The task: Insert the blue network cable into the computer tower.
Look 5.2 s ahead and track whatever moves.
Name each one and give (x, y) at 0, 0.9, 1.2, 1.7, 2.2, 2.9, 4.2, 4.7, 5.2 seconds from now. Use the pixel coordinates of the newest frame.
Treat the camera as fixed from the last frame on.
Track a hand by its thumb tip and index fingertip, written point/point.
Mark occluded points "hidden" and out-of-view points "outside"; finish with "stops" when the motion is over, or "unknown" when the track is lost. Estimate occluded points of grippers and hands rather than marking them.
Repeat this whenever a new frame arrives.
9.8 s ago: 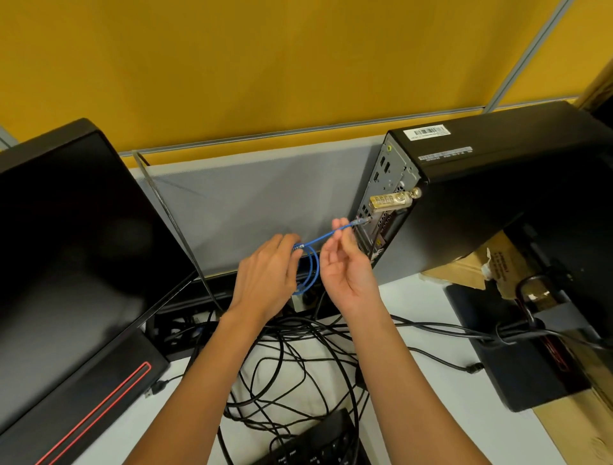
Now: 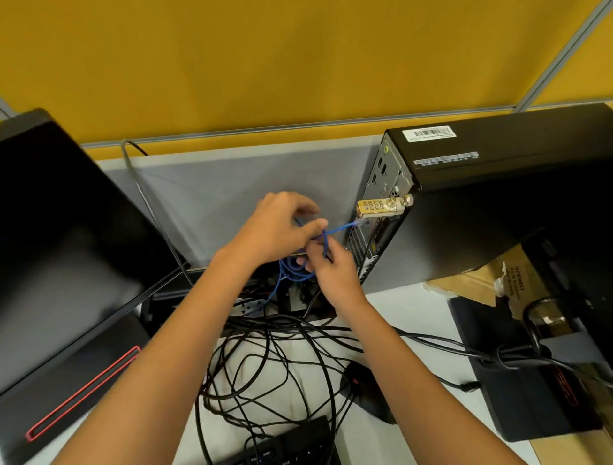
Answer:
blue network cable: (299, 264) (300, 254) (306, 261) (298, 269) (283, 281) (273, 290) (290, 291) (287, 289) (279, 287)
left hand: (327, 221)/(319, 212) (301, 271)/(299, 266) (310, 275)/(300, 252) (293, 269)/(292, 268) (273, 282)/(275, 286) (267, 294)/(272, 290) (247, 300)/(246, 295) (249, 304)/(256, 296) (279, 295)/(275, 288)
right hand: (309, 243)/(303, 244) (310, 243)/(306, 240) (319, 256)/(308, 249) (307, 270)/(302, 265) (296, 287)/(304, 281) (286, 277)/(281, 266) (315, 280)/(308, 282) (314, 274)/(304, 274) (303, 284)/(292, 271)

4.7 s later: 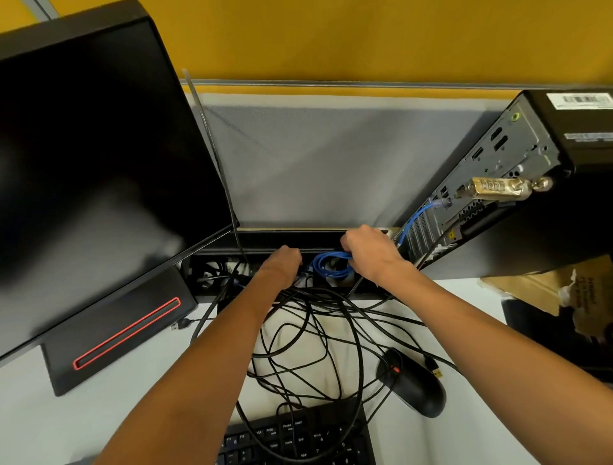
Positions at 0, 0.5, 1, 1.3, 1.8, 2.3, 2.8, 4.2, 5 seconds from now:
blue network cable: (332, 264) (322, 263) (320, 263) (324, 268) (320, 270) (316, 261) (307, 264) (308, 263) (354, 255)
left hand: (288, 272)/(294, 265) (322, 269)/(317, 261) (311, 257)/(322, 258) (300, 268)/(315, 253) (297, 260)/(314, 243) (311, 273)/(308, 273) (296, 266)/(296, 253) (290, 276)/(288, 261) (290, 272)/(294, 258)
right hand: (363, 252)/(351, 251) (350, 261)/(338, 245) (335, 262)/(332, 252) (340, 260)/(340, 255) (323, 271)/(324, 254) (330, 246)/(336, 243) (321, 272)/(323, 258) (330, 278)/(324, 266) (334, 275)/(320, 264)

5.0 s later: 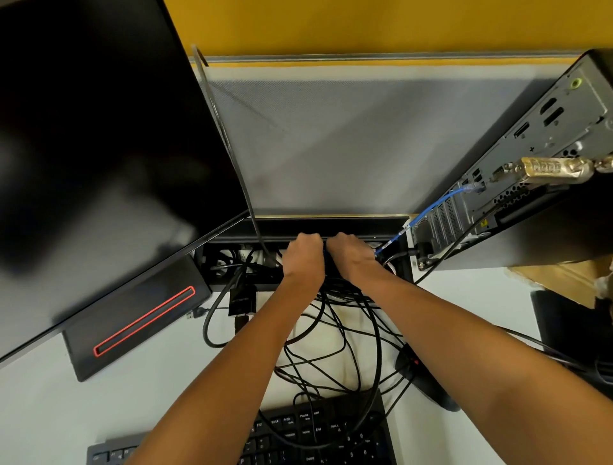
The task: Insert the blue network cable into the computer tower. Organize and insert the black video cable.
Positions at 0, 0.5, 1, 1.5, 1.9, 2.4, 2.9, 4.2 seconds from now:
blue network cable: (381, 247) (385, 244) (379, 234) (375, 231) (349, 280) stops
black video cable with adapter: (314, 324) (314, 324) (314, 324) (314, 324) (289, 422) (358, 315) (362, 235) (582, 32)
left hand: (305, 261)/(309, 247) (311, 268)/(307, 263) (313, 259)/(311, 263) (305, 251)/(322, 253) (333, 380)/(322, 380) (403, 378)/(358, 399) (279, 258)/(283, 289) (433, 137)/(430, 151)
right hand: (350, 264)/(336, 252) (349, 261)/(343, 247) (341, 258)/(329, 240) (344, 260)/(321, 250) (377, 323)/(389, 346) (366, 322)/(393, 274) (456, 272)/(484, 318) outside/(510, 137)

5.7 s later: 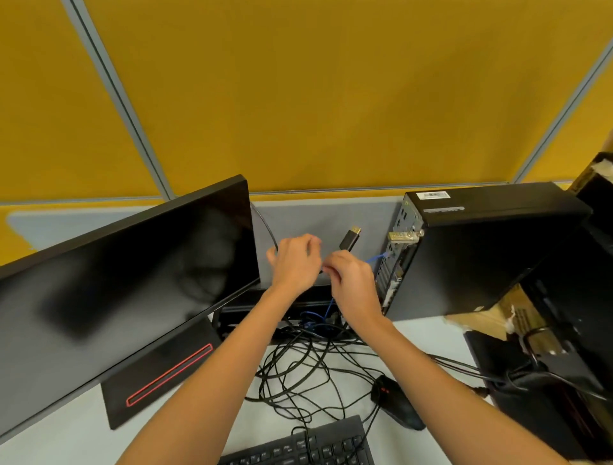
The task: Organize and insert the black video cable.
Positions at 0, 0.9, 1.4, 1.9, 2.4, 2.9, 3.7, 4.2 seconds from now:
black video cable with adapter: (324, 268) (278, 268) (291, 264) (291, 261) (293, 271) (297, 266) (306, 260) (310, 266)
left hand: (312, 235)/(321, 247) (364, 233)/(367, 231) (385, 226)/(387, 223) (385, 227)/(386, 219) (360, 236)/(375, 219) (379, 224)/(385, 218) (389, 221)/(390, 219) (322, 263)/(330, 248)
right hand: (329, 268)/(320, 267) (384, 197)/(367, 201) (407, 185)/(395, 197) stops

